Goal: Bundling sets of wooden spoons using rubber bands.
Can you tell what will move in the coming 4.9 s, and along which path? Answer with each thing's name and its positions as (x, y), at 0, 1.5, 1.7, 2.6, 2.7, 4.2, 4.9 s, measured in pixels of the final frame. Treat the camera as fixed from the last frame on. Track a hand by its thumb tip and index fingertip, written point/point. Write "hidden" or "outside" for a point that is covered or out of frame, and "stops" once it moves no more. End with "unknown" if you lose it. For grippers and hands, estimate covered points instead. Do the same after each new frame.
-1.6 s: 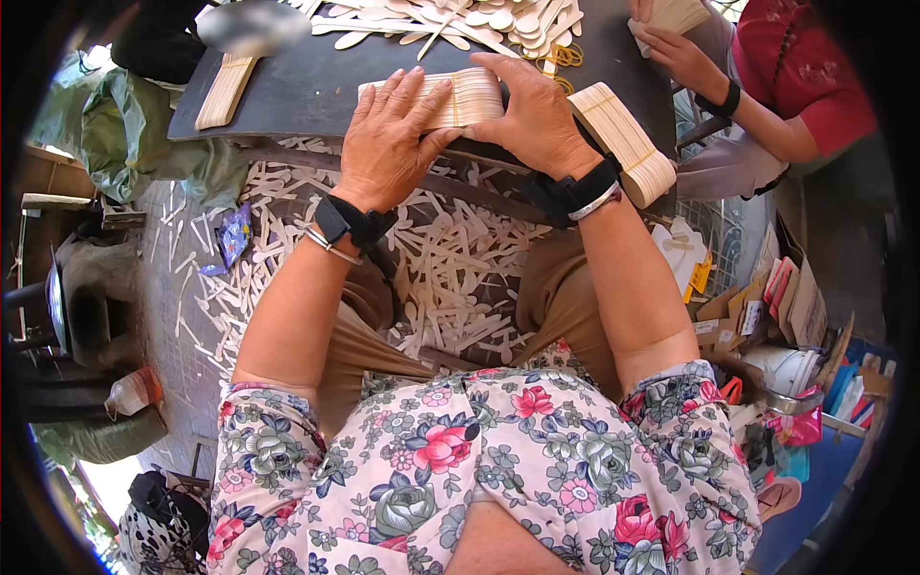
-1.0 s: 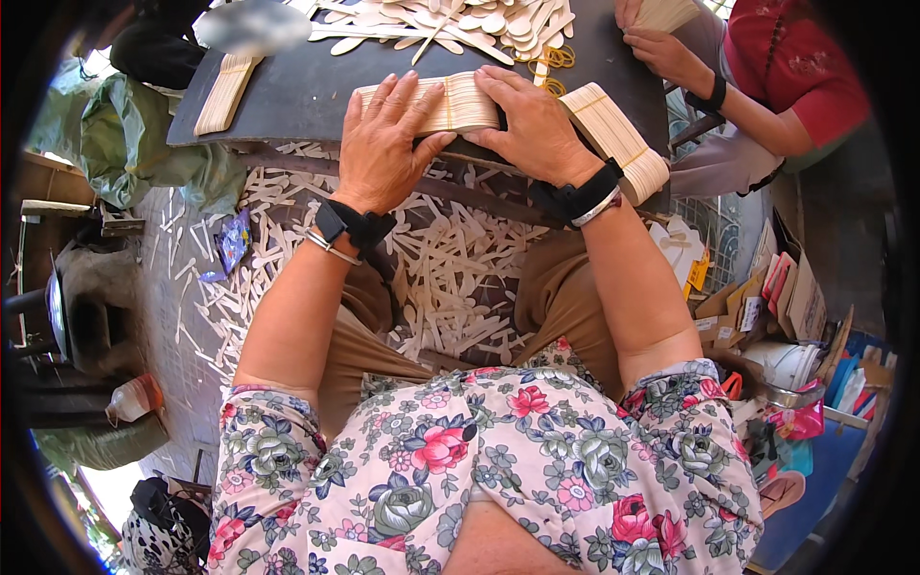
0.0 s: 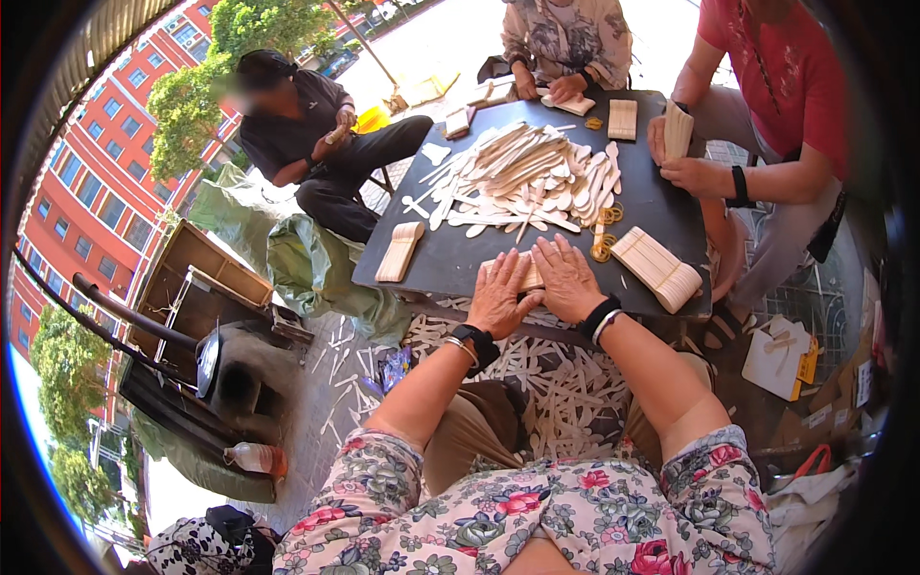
rubber-banded bundle of wooden spoons: (523, 272) (541, 255) (551, 259) (539, 280) (537, 278) (539, 265) (536, 265)
left hand: (544, 301)/(526, 259) (553, 281)/(525, 245) (563, 283)/(537, 240) (529, 307)/(520, 256) (527, 305)/(518, 254) (537, 295)/(518, 248) (542, 294)/(517, 239)
right hand: (537, 296)/(539, 250) (560, 354)/(552, 354) (572, 431)/(578, 426) (547, 480)/(547, 481) (548, 471)/(548, 473) (563, 285)/(553, 236) (549, 287)/(538, 256)

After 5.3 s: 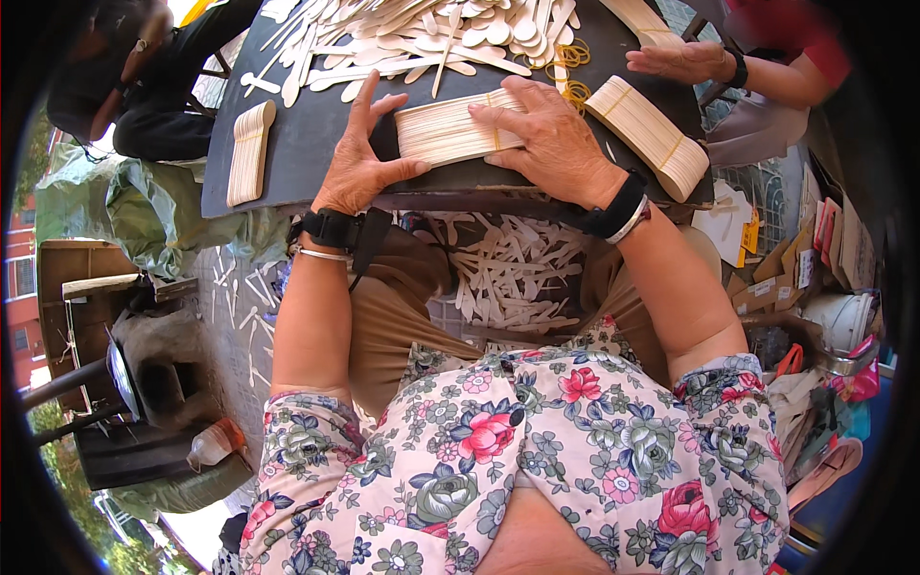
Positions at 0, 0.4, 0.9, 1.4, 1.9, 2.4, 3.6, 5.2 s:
rubber-banded bundle of wooden spoons: (463, 128) (463, 126) (451, 135) (340, 127) (210, 162) (229, 158) (239, 144) (222, 161)
left hand: (435, 169)/(383, 77) (430, 182)/(412, 97) (462, 169)/(446, 104) (372, 159)/(331, 119) (229, 164)/(214, 179) (251, 152)/(221, 148) (251, 147)/(236, 135) (260, 169)/(224, 152)
right hand: (500, 156)/(481, 111) (503, 159)/(499, 90) (511, 160)/(504, 89) (490, 141)/(492, 68) (494, 153)/(478, 103) (492, 162)/(476, 122) (446, 193)/(448, 184) unknown

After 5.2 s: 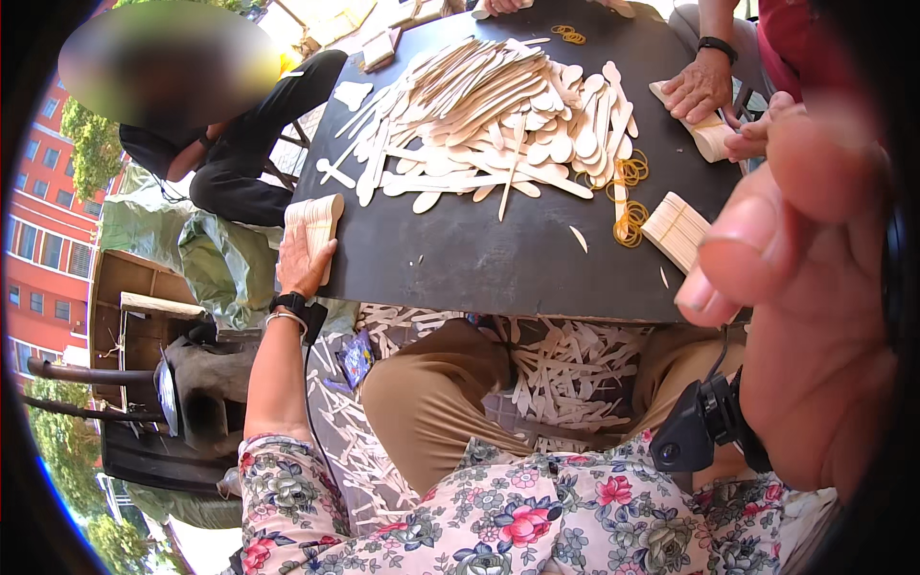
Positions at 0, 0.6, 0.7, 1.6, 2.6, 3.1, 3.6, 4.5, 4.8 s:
thin broken wooden spoon: (512, 170) (512, 170) (512, 170) (512, 170) (545, 262) hidden hidden hidden hidden
small bunch of wooden spoons: hidden hidden hidden hidden hidden hidden (508, 211) (439, 190) (477, 223)
wooden spoon: hidden hidden hidden hidden hidden hidden (532, 209) (537, 197) (504, 199)
left hand: (336, 246)/(301, 222) (353, 217)/(329, 197) (359, 211)/(343, 196) (488, 198)/(488, 201) (493, 303)/(497, 296) (528, 271)/(525, 265) (503, 231)/(500, 226) (449, 210)/(451, 201) (471, 218)/(482, 202)

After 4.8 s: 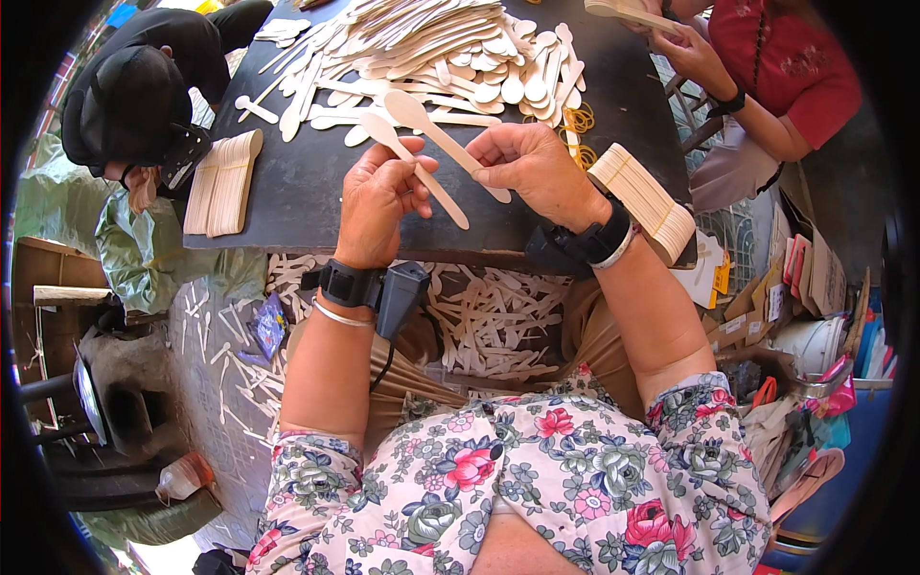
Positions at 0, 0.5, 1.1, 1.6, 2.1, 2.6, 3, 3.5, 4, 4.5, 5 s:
small bunch of wooden spoons: (415, 168) (405, 169) (401, 191) (384, 192) (388, 201) (372, 188) (358, 187) (365, 177) (377, 182) (383, 181) (324, 186)
wooden spoon: (447, 144) (428, 163) hidden hidden hidden hidden hidden hidden hidden hidden hidden
wooden spoon: hidden hidden hidden (423, 111) (390, 171) hidden hidden hidden hidden hidden hidden
wooden spoon: hidden hidden hidden hidden hidden hidden (419, 121) (425, 167) (443, 176) (457, 194) hidden
left hand: (410, 162)/(422, 146) (416, 160)/(433, 149) (394, 152)/(412, 171) (366, 156)/(389, 165) (374, 143)/(383, 154) (357, 151)/(374, 168) (357, 146)/(373, 159) (403, 146)/(396, 164) (415, 167)/(413, 181) (425, 181)/(425, 189) (334, 144)/(354, 146)
right hand: (481, 177)/(466, 166) (460, 191)/(450, 179) (451, 179)/(451, 181) (473, 163)/(470, 143) (445, 190)/(427, 185) (457, 123)/(464, 121) (456, 142)/(452, 134) (435, 179)/(446, 198) (447, 180)/(500, 193) (455, 200)/(507, 207) (415, 169)/(432, 159)

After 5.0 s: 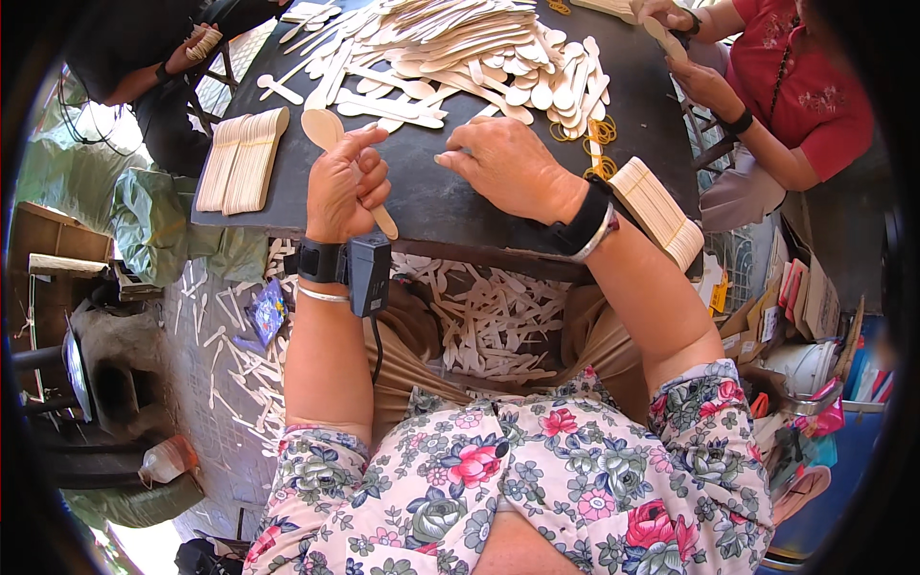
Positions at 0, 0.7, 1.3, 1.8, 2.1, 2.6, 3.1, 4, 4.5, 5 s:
small bunch of wooden spoons: (349, 172) (336, 169) (375, 166) (385, 166) (387, 167) (370, 172) (371, 163) (343, 171) (344, 165) (350, 166)
wooden spoon: hidden (439, 116) (416, 134) (406, 158) (406, 160) (402, 145) (390, 149) hidden hidden hidden
left hand: (364, 131)/(383, 135) (356, 130)/(367, 136) (401, 134)/(409, 129) (385, 127)/(411, 134) (380, 125)/(405, 141) (374, 128)/(396, 136) (373, 125)/(391, 130) (329, 136)/(349, 150) (334, 130)/(353, 141) (345, 130)/(362, 143)
right hand: (444, 164)/(460, 156) (458, 130)/(464, 131) (445, 162)/(443, 178) (441, 186)/(436, 206) (437, 189)/(433, 208) (440, 177)/(430, 168) (437, 194)/(426, 152) (459, 238)/(463, 200) (478, 128)/(472, 99) (482, 168)/(472, 152)

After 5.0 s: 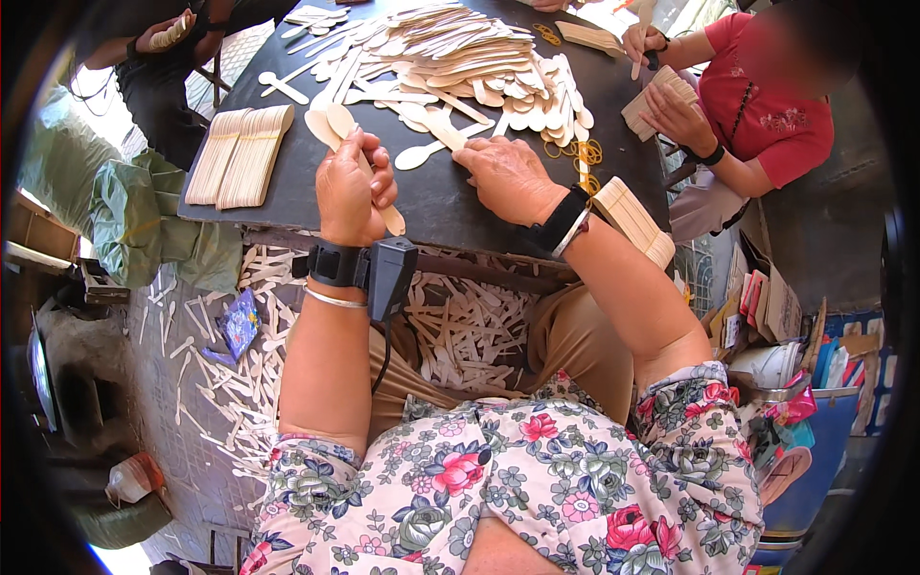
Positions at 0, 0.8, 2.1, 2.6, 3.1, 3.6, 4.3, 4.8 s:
small bunch of wooden spoons: (356, 167) (370, 171) (379, 178) (364, 153) (416, 169) (376, 150) (394, 155) (467, 167)
wooden spoon: (451, 139) (457, 156) (423, 164) (456, 134) (467, 169) (413, 156) (433, 148) hidden
left hand: (355, 131)/(371, 145) (371, 137)/(388, 152) (387, 139)/(405, 143) (365, 122)/(383, 139) (420, 143)/(441, 165) (406, 132)/(417, 132) (412, 127)/(433, 133) (475, 169)/(480, 199)
right hand: (477, 181)/(468, 165) (490, 179)/(488, 167) (452, 185)/(450, 174) (467, 159)/(472, 158) (468, 177)/(475, 171) (446, 178)/(439, 171) (470, 163)/(461, 163) (472, 168)/(471, 100)

